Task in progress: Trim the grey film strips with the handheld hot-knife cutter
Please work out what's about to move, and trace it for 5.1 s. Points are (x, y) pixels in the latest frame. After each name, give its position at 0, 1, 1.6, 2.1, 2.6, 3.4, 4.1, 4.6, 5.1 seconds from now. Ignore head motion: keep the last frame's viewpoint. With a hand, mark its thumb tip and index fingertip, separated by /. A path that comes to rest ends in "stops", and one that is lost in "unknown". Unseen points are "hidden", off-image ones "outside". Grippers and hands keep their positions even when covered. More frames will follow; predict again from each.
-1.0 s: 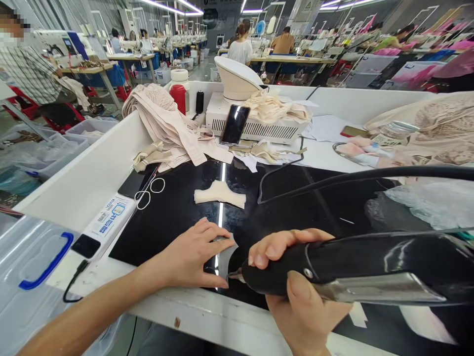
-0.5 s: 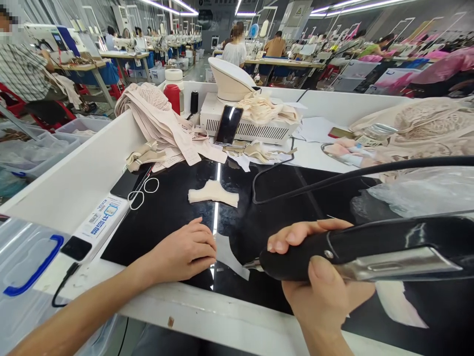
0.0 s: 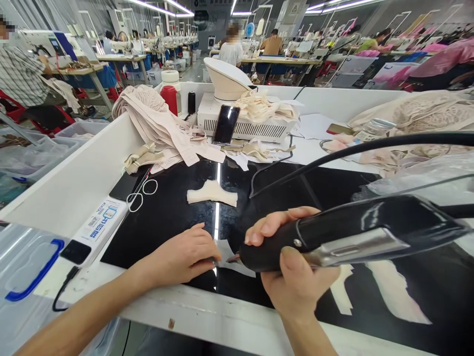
black handheld hot-knife cutter: (348, 237) (338, 229) (335, 248) (339, 261) (364, 259) (351, 238) (366, 236) (349, 220) (377, 216)
grey translucent film strip: (226, 254) (225, 256) (226, 252) (227, 252) (229, 255) (226, 253) (225, 255) (221, 252) (219, 244)
left hand: (215, 264)/(220, 265) (213, 262)/(220, 264) (215, 284)/(222, 273) (215, 291)/(226, 271) (217, 298)/(222, 276) (219, 291)/(232, 263) (217, 290)/(232, 265) (208, 246)/(213, 241) (211, 245)/(212, 244)
right hand: (277, 241)/(293, 214) (276, 235)/(288, 210) (270, 254)/(281, 227) (269, 273)/(278, 236) (289, 260)/(298, 229) (295, 235)/(310, 216) (312, 228)/(330, 214) (309, 225)/(338, 205) unknown

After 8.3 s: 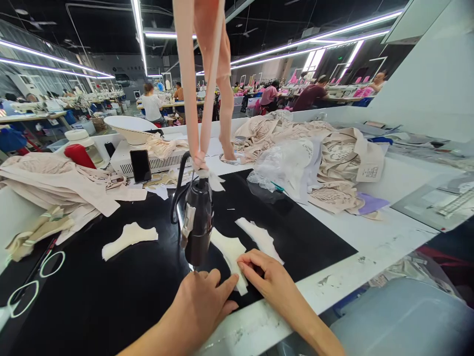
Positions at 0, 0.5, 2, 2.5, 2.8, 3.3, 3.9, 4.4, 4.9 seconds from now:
grey translucent film strip: hidden hidden hidden hidden (217, 249) hidden hidden (233, 273) (228, 280)
left hand: (231, 305)/(234, 276) (230, 300)/(236, 279) (227, 299)/(231, 270) (226, 297)/(230, 274) (227, 298)/(231, 275) (227, 298)/(231, 274) (227, 298)/(230, 272) (225, 293)/(229, 274) (224, 294)/(228, 281)
right hand: (241, 260)/(239, 272) (242, 249)/(241, 257) (248, 246)/(241, 252) (253, 267)/(244, 262) (251, 275)/(244, 272) (241, 276)/(234, 274) (246, 270)/(239, 277) (253, 280)/(241, 280) (251, 300)/(236, 301)

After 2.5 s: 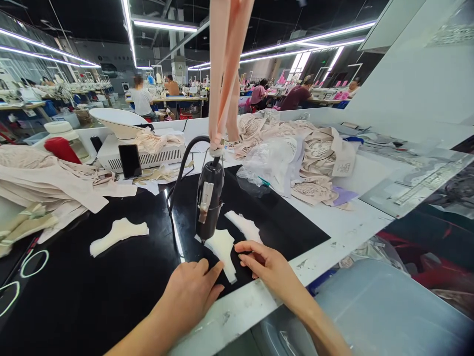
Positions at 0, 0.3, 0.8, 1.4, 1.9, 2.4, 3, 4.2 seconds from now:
grey translucent film strip: hidden (208, 241) hidden hidden (222, 262) (218, 269) (214, 279) (271, 222)
left hand: (215, 284)/(220, 264) (216, 286)/(221, 264) (217, 286)/(221, 263) (217, 286)/(220, 262) (215, 281)/(219, 263) (214, 281)/(218, 270) (211, 273)/(208, 278) unknown
right hand: (241, 255)/(233, 252) (239, 263)/(233, 261) (230, 265)/(223, 263) (235, 258)/(228, 265) (241, 267)/(230, 268) (238, 285)/(225, 287) (227, 287)/(218, 263) unknown

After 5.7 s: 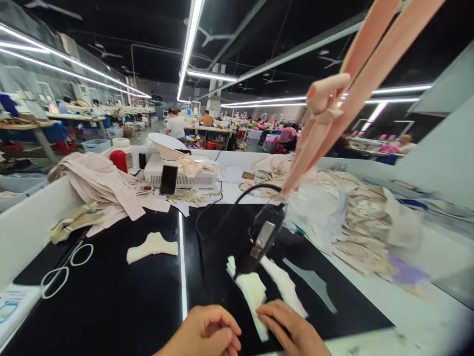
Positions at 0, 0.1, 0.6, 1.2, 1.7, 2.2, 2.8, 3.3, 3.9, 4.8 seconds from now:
grey translucent film strip: hidden hidden (263, 304) (228, 330) (206, 349) (171, 324) (159, 315) (161, 310) (168, 334) (167, 311)
left hand: (244, 335)/(239, 339) (243, 335)/(238, 341) (242, 336)/(237, 344) (223, 296)/(234, 330) (216, 321)/(209, 325) (177, 296)/(169, 305) (162, 292)/(155, 297) (164, 292)/(160, 297) (164, 301)/(160, 314) (150, 315)/(149, 328)
right hand: (258, 315)/(255, 323) (259, 314)/(255, 322) (267, 297)/(261, 304) outside (228, 329)/(216, 318) (196, 321)/(195, 329) (187, 321)/(182, 334) (184, 330)/(182, 340) (180, 311)/(173, 318) (191, 318)/(185, 321)

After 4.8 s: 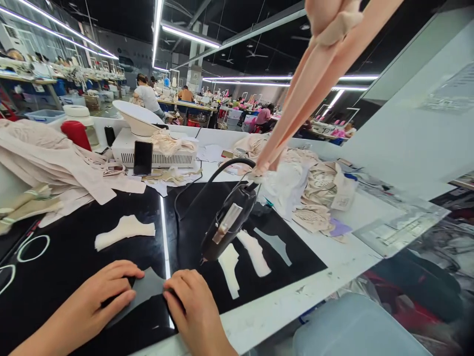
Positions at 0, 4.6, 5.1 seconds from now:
grey translucent film strip: (147, 287) (149, 276) (149, 276)
grey translucent film strip: hidden (139, 289) (126, 316)
left hand: (129, 293)/(129, 304) (113, 278)/(101, 306) (111, 280)/(107, 297)
right hand: (171, 289)/(165, 292) (164, 278)/(173, 305) unknown

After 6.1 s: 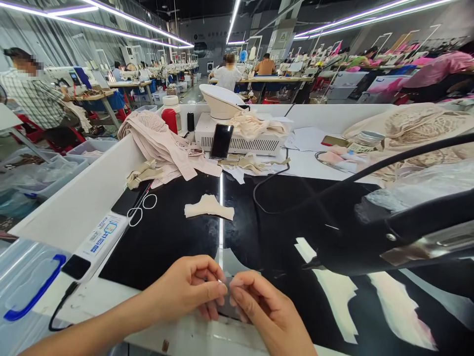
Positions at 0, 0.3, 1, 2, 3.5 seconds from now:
black handheld hot-knife cutter: (415, 235) (415, 235) (415, 235) (415, 235) (415, 249)
grey translucent film strip: (227, 299) (231, 272) (228, 266) (227, 265) (241, 279)
left hand: (230, 286)/(222, 283) (228, 270)/(222, 275) (219, 261)/(216, 270) (219, 260)/(217, 269) (243, 295)/(237, 279)
right hand: (231, 283)/(230, 293) (242, 274)/(243, 275) (240, 265)/(232, 260) (238, 264)/(231, 261) (396, 248)/(392, 204)

